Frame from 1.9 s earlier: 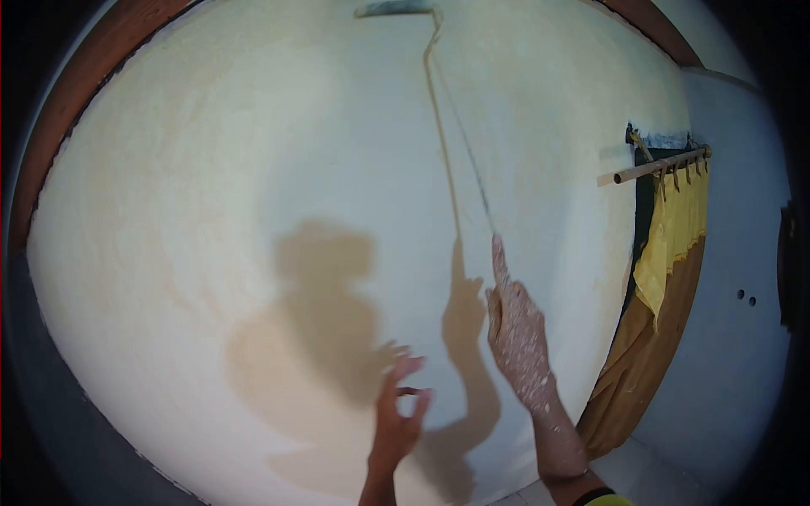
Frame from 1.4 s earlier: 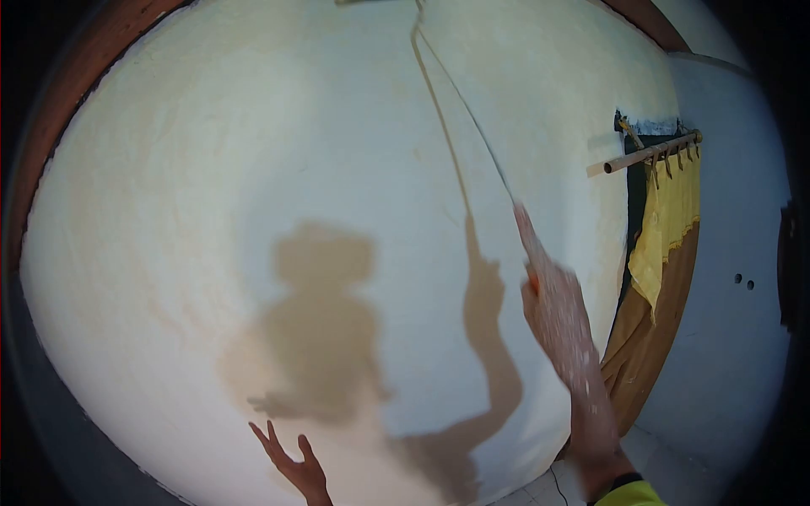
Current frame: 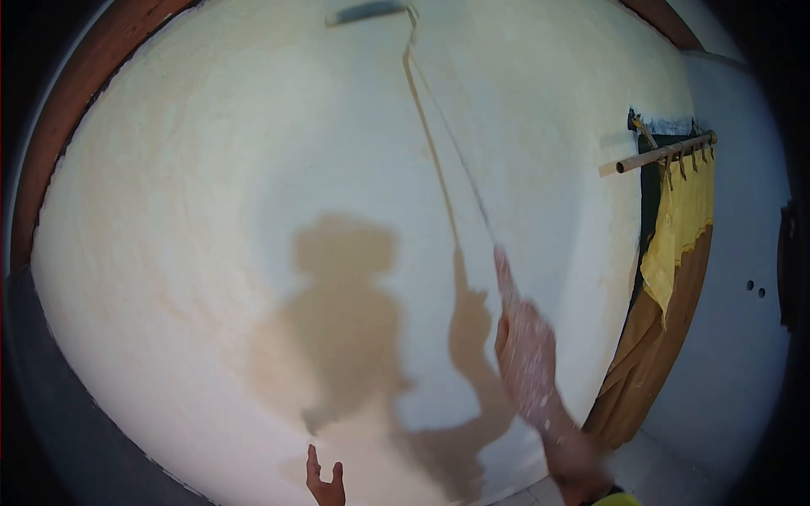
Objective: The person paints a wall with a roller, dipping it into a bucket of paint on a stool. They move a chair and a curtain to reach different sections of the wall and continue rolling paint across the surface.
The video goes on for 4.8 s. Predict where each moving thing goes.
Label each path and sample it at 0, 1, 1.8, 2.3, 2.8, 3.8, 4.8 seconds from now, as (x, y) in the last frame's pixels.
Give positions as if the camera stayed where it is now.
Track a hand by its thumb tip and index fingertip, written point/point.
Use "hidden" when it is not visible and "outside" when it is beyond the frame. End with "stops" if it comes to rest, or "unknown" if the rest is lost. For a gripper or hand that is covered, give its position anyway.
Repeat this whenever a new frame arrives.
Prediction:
long paint roller with orange handle: (458, 154) (494, 104) (499, 143) (501, 166) (466, 206) (432, 170) (412, 166)
left hand: (336, 465)/(311, 449) (324, 487)/(310, 474) unknown
right hand: (507, 325)/(509, 270) (539, 257)/(537, 182) unknown

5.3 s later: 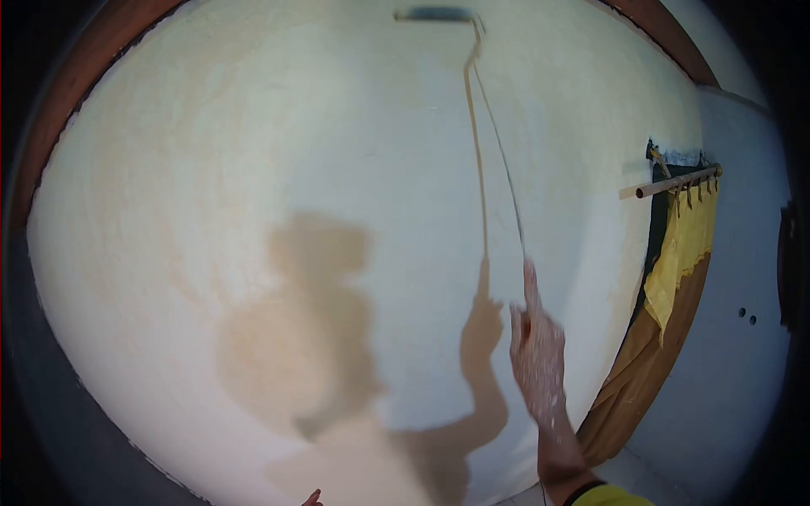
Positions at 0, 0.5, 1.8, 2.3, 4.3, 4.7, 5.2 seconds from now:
long paint roller with orange handle: (509, 175) (478, 209) (478, 192) (492, 77) (510, 442) (508, 479) (519, 497)
left hand: (316, 505)/(315, 495) outside/(312, 501) (363, 439)/(327, 409) (360, 442)/(329, 409) (413, 424)/(366, 402) (392, 422)/(365, 404) (395, 425)/(364, 404)
right hand: (514, 309)/(531, 259) (480, 361)/(496, 303) (481, 351)/(489, 305) (520, 220)/(526, 161) outside outside outside

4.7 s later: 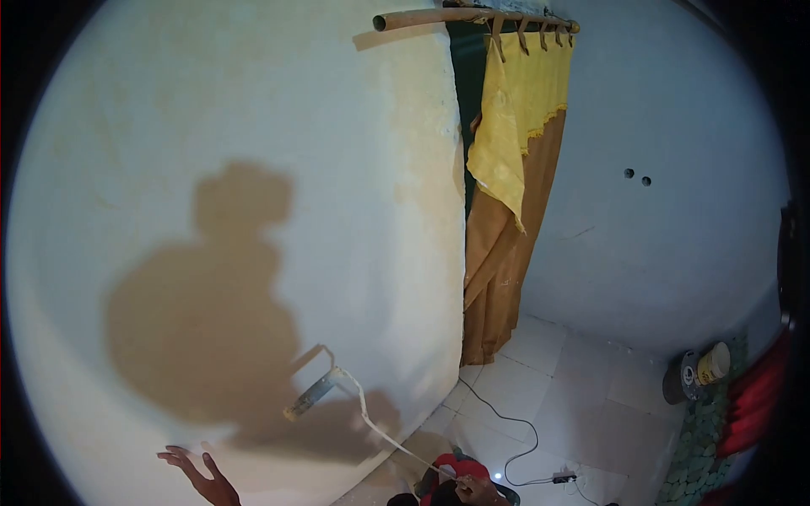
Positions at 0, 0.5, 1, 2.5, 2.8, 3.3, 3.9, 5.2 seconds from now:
long paint roller with orange handle: (386, 436) (419, 440) (433, 459) hidden hidden hidden hidden hidden
left hand: (197, 454)/(165, 446) (206, 452)/(169, 443) (234, 468)/(203, 474) outside outside outside unknown
right hand: (453, 488)/(456, 482) (465, 497)/(472, 497) (477, 494)/(481, 494) outside unknown

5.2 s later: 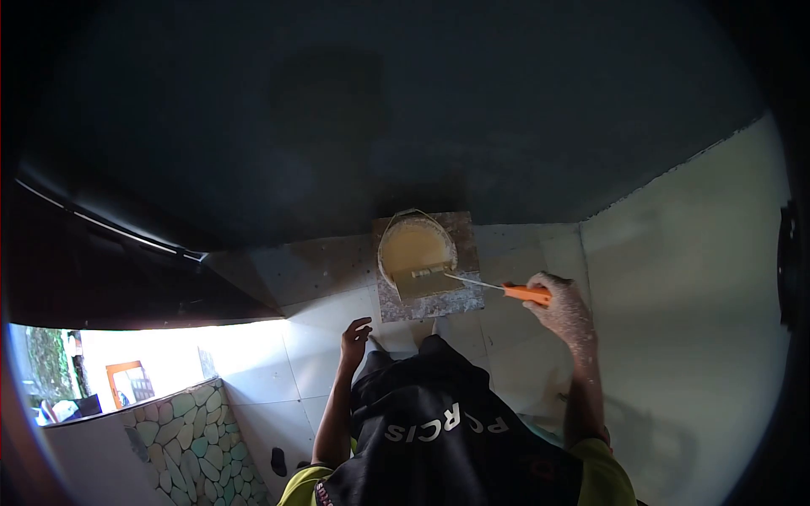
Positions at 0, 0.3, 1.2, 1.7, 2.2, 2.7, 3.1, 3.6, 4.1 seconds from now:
long paint roller with orange handle: (478, 283) (506, 282) (482, 285) (459, 294) (448, 302) (453, 300) (444, 288) (433, 290) (454, 314)
left hand: (364, 331)/(366, 321) (370, 329)/(371, 320) (395, 325)/(394, 312) (385, 322)/(381, 308) (376, 325)/(370, 310) (374, 328)/(369, 314) stops
right hand: (525, 308)/(532, 289) (542, 294)/(553, 281) (488, 309)/(506, 291) (471, 310)/(484, 298) (476, 317)/(486, 306) (484, 321)/(494, 310) (465, 309)/(474, 299) (451, 315)/(460, 301) (495, 338)/(507, 322)

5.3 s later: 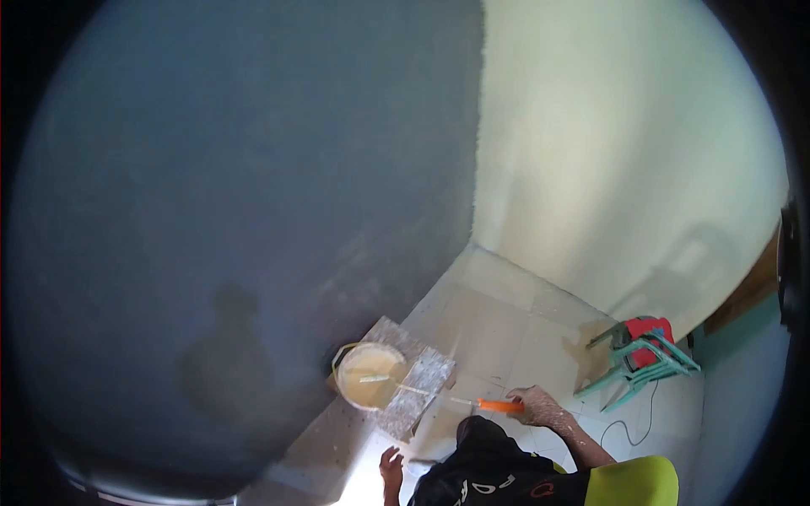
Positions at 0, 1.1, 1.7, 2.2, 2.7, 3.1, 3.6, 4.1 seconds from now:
long paint roller with orange handle: (437, 395) hidden (639, 285) (657, 256) (671, 229) (700, 258) (710, 280) (706, 293)

